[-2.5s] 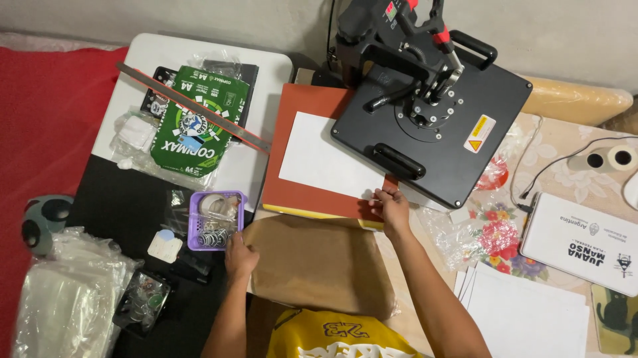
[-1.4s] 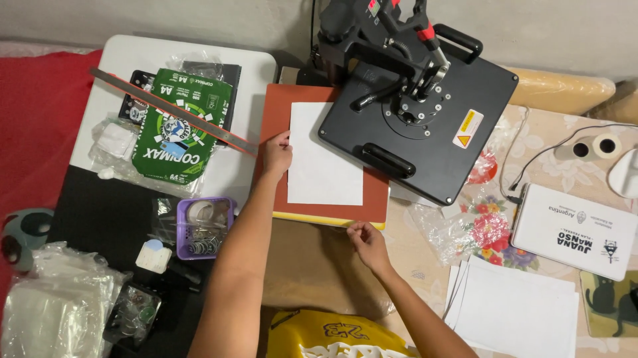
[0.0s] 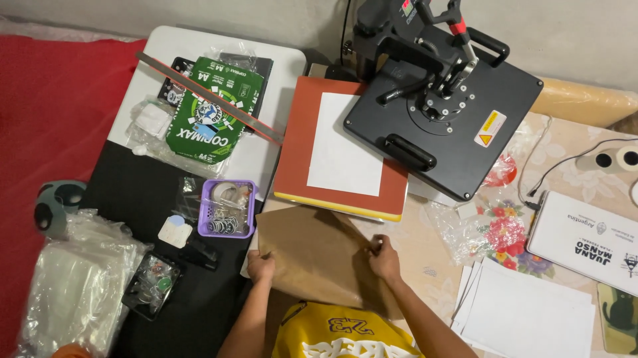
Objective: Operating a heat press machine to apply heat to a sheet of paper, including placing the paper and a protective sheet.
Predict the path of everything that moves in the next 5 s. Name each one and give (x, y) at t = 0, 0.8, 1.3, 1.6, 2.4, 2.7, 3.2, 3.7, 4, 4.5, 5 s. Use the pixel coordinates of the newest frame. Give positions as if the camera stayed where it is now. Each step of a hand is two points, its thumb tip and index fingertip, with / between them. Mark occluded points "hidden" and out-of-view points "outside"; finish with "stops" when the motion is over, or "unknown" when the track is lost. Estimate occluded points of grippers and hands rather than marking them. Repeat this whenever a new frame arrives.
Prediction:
brown protective sheet: (324, 259) (333, 230) (345, 200) (342, 186) (334, 183) (339, 179) (339, 172) (339, 168) (338, 162) (341, 159) (343, 154)
left hand: (274, 248)/(260, 250) (275, 197)/(264, 184) (282, 192)/(273, 183) (286, 191)/(276, 186) (285, 178)/(281, 172) (288, 170)/(283, 164) (289, 157)/(285, 152) (285, 150)/(280, 146) (285, 150)/(281, 146) (293, 151)/(289, 146) (292, 145)/(284, 142)
right hand: (366, 251)/(376, 240) (398, 230)/(396, 235) (402, 217)/(400, 219) (402, 205)/(404, 210) (406, 201)/(414, 193) (418, 193)/(425, 192) (413, 195)/(423, 191) (411, 197)/(414, 193) (406, 199)/(410, 198) (414, 188)/(416, 190) (407, 200)/(415, 193)

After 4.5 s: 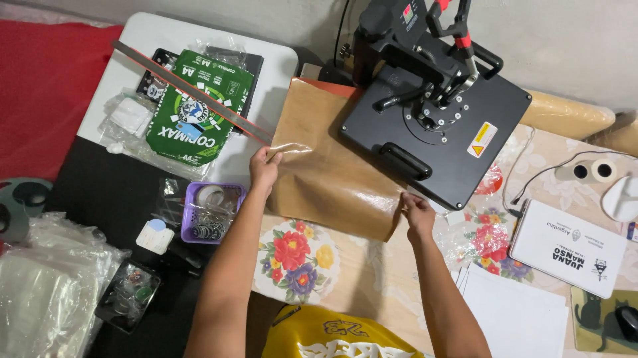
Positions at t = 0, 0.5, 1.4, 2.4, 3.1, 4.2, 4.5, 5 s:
black swing-away heat press: (436, 115) (436, 115) (436, 115) (428, 127) (353, 149) (340, 145) stops
left hand: (283, 152)/(279, 146) (282, 145)/(274, 141) (305, 146)/(292, 128) (411, 175)/(404, 167) (294, 155)/(276, 142) (278, 143)/(268, 141) stops
right hand: (404, 192)/(406, 194) (397, 204)/(405, 197) (402, 214)/(410, 210) (410, 259)/(408, 256) (438, 238)/(439, 235) (400, 226)/(400, 224) (411, 187)/(422, 180) (398, 175)/(418, 159)

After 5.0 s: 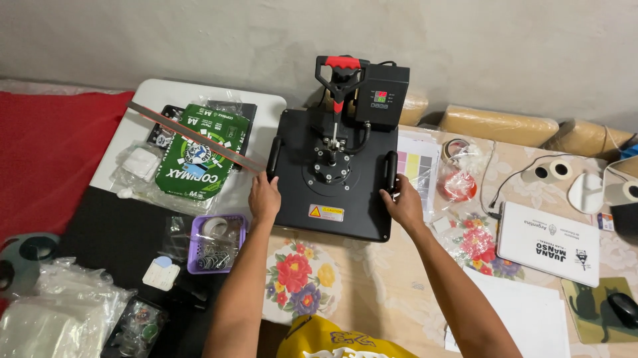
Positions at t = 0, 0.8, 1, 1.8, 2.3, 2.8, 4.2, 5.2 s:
left hand: (275, 177)/(266, 175) (275, 187)/(267, 179) (275, 191)/(268, 182) (285, 187)/(257, 167) (369, 80)/(356, 57) (373, 64)/(354, 77) stops
right hand: (381, 191)/(397, 175) (382, 171)/(401, 144) (375, 155)/(393, 123) (376, 142)/(389, 106) (378, 139)/(388, 105) (378, 164)/(395, 152) (384, 165)/(394, 152) (384, 164)/(391, 155)

